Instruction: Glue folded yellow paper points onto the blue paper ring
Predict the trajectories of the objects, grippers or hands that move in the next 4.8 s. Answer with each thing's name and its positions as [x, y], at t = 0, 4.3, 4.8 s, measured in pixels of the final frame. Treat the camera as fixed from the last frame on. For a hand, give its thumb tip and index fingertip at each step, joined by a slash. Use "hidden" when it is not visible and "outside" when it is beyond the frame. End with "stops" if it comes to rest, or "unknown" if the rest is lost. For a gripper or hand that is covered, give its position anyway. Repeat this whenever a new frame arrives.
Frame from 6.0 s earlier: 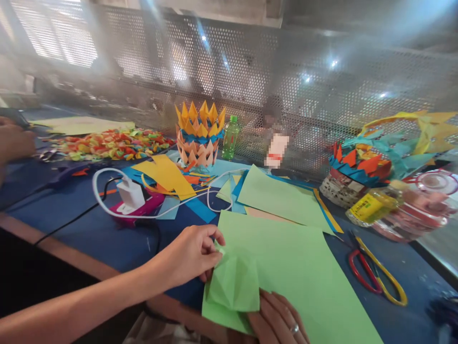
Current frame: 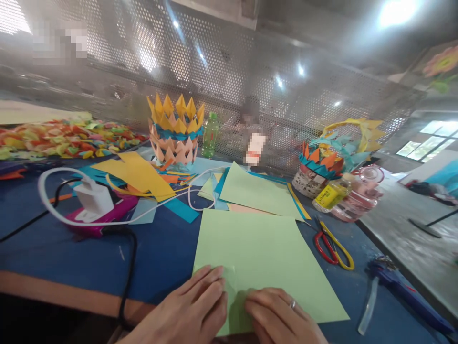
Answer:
small creased green paper square: [225, 291] [199, 256] hidden
large light green paper sheet: [261, 266] [260, 262] [296, 241]
left hand: [229, 333]/[233, 297] [204, 272]/[181, 336] [186, 228]/[202, 215]
right hand: [258, 309]/[244, 306] [262, 187]/[255, 178] [375, 229]/[368, 226]

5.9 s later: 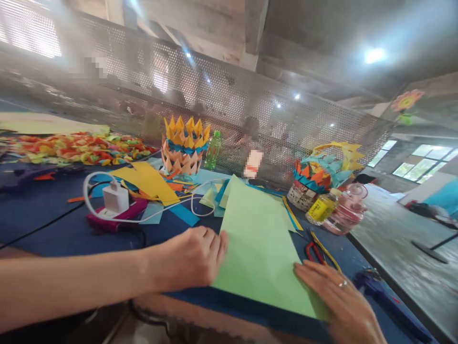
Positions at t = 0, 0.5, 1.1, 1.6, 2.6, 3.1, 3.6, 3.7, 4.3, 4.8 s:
large light green paper sheet: [261, 263] [252, 285] [245, 278] [256, 262] [248, 250] stops
left hand: [211, 247]/[226, 237] [200, 290]/[213, 278] [191, 298]/[193, 307] [218, 267]/[210, 275] [216, 252]/[209, 258] [210, 255]/[231, 234] [222, 320]/[231, 284] [225, 321]/[230, 283] [222, 317]/[231, 283] [215, 298]/[230, 282]
right hand: [332, 290]/[298, 272] [252, 324]/[233, 300] [250, 306]/[231, 301] [242, 271]/[257, 273] [238, 256]/[241, 258] [239, 259]/[237, 257] [240, 259]/[237, 255] [239, 260]/[237, 254] [238, 259]/[236, 248] [238, 259]/[236, 249]

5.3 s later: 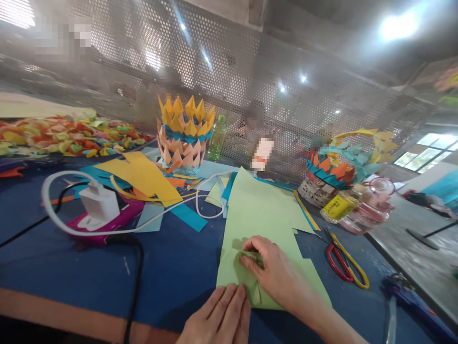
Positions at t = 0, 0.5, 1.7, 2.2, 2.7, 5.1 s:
left hand: [250, 324]/[249, 300] [234, 299]/[242, 273] [247, 316]/[255, 276] [247, 332]/[254, 275] [246, 332]/[253, 276] unknown
right hand: [246, 257]/[245, 257] [244, 257]/[245, 256] [261, 257]/[263, 255] [257, 253]/[254, 255] [256, 250]/[254, 258] [288, 260]/[282, 250]

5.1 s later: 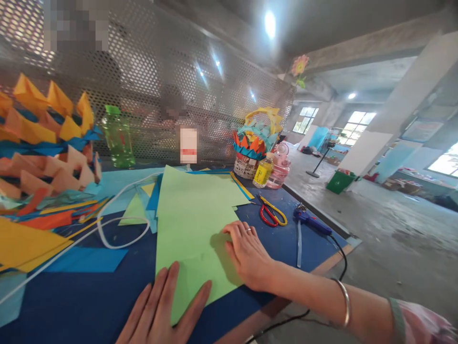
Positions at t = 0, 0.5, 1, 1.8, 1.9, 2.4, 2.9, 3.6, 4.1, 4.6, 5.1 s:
small creased green paper square: hidden hidden [183, 284] [184, 285] [186, 284] [186, 290] [182, 294] [176, 299] [156, 308] [132, 321] [20, 320]
right hand: [231, 243]/[225, 237] [179, 255]/[178, 240] [192, 242]/[192, 229] [241, 238]/[231, 224] [246, 235]/[236, 222] [231, 319]/[199, 310] [236, 322]/[196, 315] [241, 315]/[207, 304] [242, 313]/[206, 305] [242, 319]/[205, 305] [238, 310]/[205, 306]

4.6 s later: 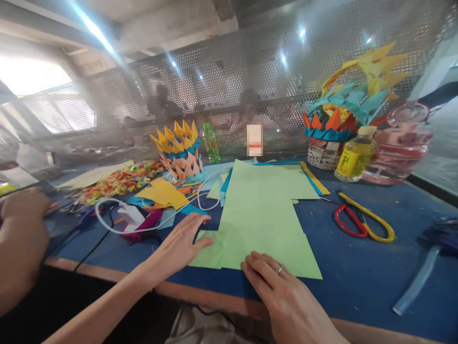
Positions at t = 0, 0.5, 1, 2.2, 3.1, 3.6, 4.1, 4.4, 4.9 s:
small creased green paper square: [208, 249] [174, 224] stops
left hand: [209, 233]/[211, 220] [181, 210]/[183, 207] [230, 264]/[245, 239] unknown
right hand: [273, 296]/[242, 264] [270, 287]/[242, 265] [255, 276]/[243, 266] unknown

